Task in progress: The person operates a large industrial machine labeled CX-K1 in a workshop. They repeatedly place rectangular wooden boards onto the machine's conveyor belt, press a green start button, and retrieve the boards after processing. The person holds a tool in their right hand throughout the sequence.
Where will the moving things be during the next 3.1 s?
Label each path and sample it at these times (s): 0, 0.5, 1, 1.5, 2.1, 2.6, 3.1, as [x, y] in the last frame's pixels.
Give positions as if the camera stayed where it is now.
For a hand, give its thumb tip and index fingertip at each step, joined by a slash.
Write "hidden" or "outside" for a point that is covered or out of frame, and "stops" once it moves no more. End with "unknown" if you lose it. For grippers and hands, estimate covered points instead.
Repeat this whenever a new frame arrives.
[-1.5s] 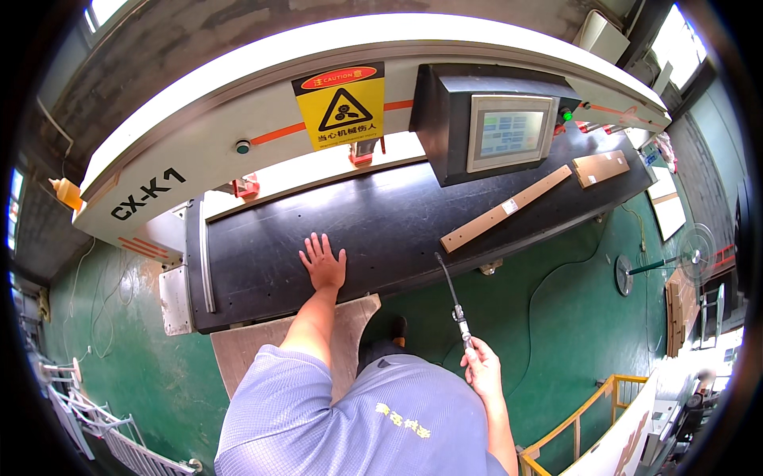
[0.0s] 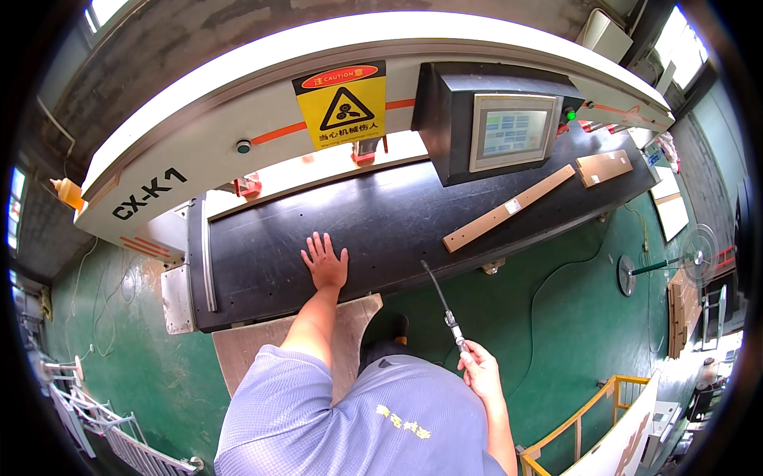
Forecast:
air blow gun with long nozzle: [451, 320] [447, 321] [446, 321] [439, 325] [435, 327] [445, 317] [433, 314]
right hand: [461, 353]/[460, 343] [459, 354]/[457, 344] [459, 354]/[457, 345] [456, 358]/[455, 346] [450, 359]/[451, 347] [452, 346]/[455, 338] [443, 342]/[448, 332]

